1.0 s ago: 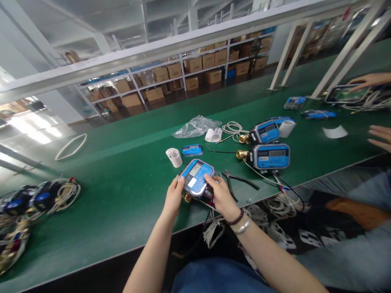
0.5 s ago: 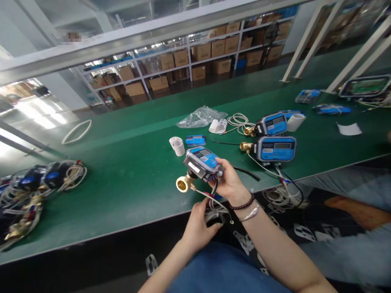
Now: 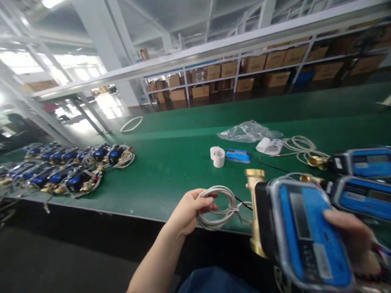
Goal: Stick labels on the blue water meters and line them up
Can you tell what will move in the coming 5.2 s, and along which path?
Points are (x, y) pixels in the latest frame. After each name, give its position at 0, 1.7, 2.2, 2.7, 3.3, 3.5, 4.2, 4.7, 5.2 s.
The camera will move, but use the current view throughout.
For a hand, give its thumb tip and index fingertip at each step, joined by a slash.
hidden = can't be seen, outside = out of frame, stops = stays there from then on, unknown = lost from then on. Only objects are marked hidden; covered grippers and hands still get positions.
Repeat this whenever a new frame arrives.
blue water meter with brass pipe and cable: (364, 199) (364, 199) (356, 184) (270, 198) (227, 189) (235, 182) stops
white label roll: (218, 156) (218, 156) (218, 156) (218, 156) (218, 156) (218, 156) (231, 161) (236, 159) (247, 155)
right hand: (307, 203)/(286, 189) (267, 196)/(265, 197) (372, 187)/(367, 186) (278, 209)/(290, 206) (248, 187)/(244, 185) (244, 175)/(239, 174) (246, 159)/(250, 151) (254, 160)/(251, 158) (265, 167)/(260, 169)

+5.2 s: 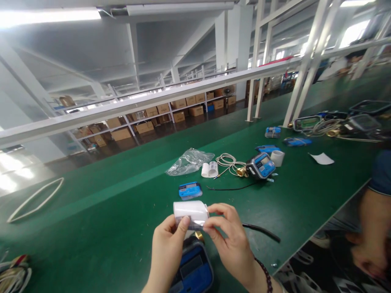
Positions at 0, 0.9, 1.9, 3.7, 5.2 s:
blue water meter with brass pipe and cable: (192, 269) hidden (189, 270) hidden (188, 243)
white label roll: (190, 214) (236, 193) stops
small white label sticker: hidden (227, 176) (206, 256) (202, 261) hidden
right hand: (209, 226)/(206, 230) (240, 193)/(226, 184) (204, 241)/(188, 225) (201, 264)/(184, 233) (299, 254)/(286, 255)

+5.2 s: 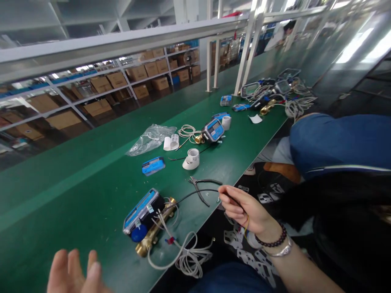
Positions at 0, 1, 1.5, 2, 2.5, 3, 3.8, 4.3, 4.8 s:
blue water meter with brass pipe and cable: (145, 218) (145, 218) (145, 218) (145, 218) (145, 218) (145, 218) (145, 218) (145, 220) (154, 168)
black-handled cutting pliers: (202, 187) (218, 186) (319, 196) (295, 211) (280, 214) (288, 209) (219, 169) (218, 183) (218, 183)
left hand: (111, 250)/(88, 235) (254, 235)/(266, 238) (253, 207)/(267, 195) (264, 194)/(270, 203) (259, 196)/(265, 208) (256, 199)/(264, 212) (208, 284)/(211, 265) (204, 252)/(206, 241) (168, 269)/(177, 265)
right hand: (224, 191)/(218, 194) (223, 192)/(216, 187) (278, 208)/(278, 194) (287, 224)/(274, 200) (277, 235)/(259, 209) (281, 228)/(255, 210) (216, 176)/(215, 167) (145, 217)/(137, 210) (158, 162)/(165, 156)

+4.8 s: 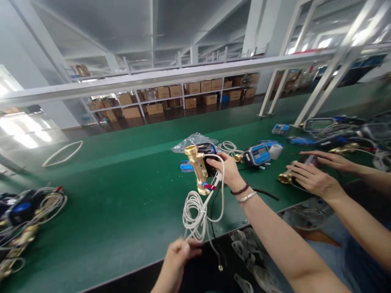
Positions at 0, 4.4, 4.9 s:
blue water meter with brass pipe and cable: (202, 163) outside outside
right hand: (205, 160)/(210, 158) outside unknown

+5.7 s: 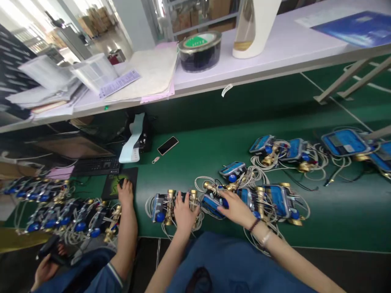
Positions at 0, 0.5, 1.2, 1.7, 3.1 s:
blue water meter with brass pipe and cable: (185, 205) (166, 209) stops
blue water meter with brass pipe and cable: (214, 203) (192, 203) (197, 209) (199, 208) hidden
blue water meter with brass pipe and cable: (233, 172) (233, 172) (226, 188) (222, 215) (196, 215)
blue water meter with brass pipe and cable: (263, 146) (263, 146) (263, 146) (263, 146) (189, 168)
blue water meter with brass pipe and cable: (298, 151) (298, 151) (298, 151) (298, 151) (208, 164)
left hand: (192, 207)/(185, 194) (167, 210)/(164, 198) (196, 212)/(197, 197) (247, 226)/(246, 210) (190, 175)/(182, 170)
right hand: (223, 205)/(221, 189) (193, 209)/(198, 194) (223, 183)/(225, 176) (275, 193)/(281, 181) (202, 168)/(210, 160)

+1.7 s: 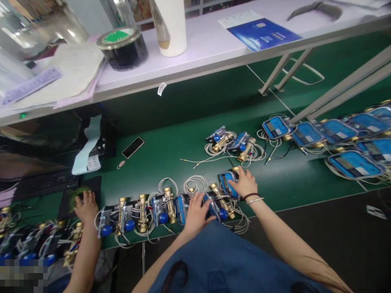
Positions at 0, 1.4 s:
blue water meter with brass pipe and cable: (186, 208) (163, 214)
blue water meter with brass pipe and cable: (217, 138) (157, 169)
blue water meter with brass pipe and cable: (241, 144) (176, 162)
left hand: (206, 214)/(205, 200) (156, 176)/(148, 173)
right hand: (227, 180)/(232, 168) (167, 167)/(176, 158)

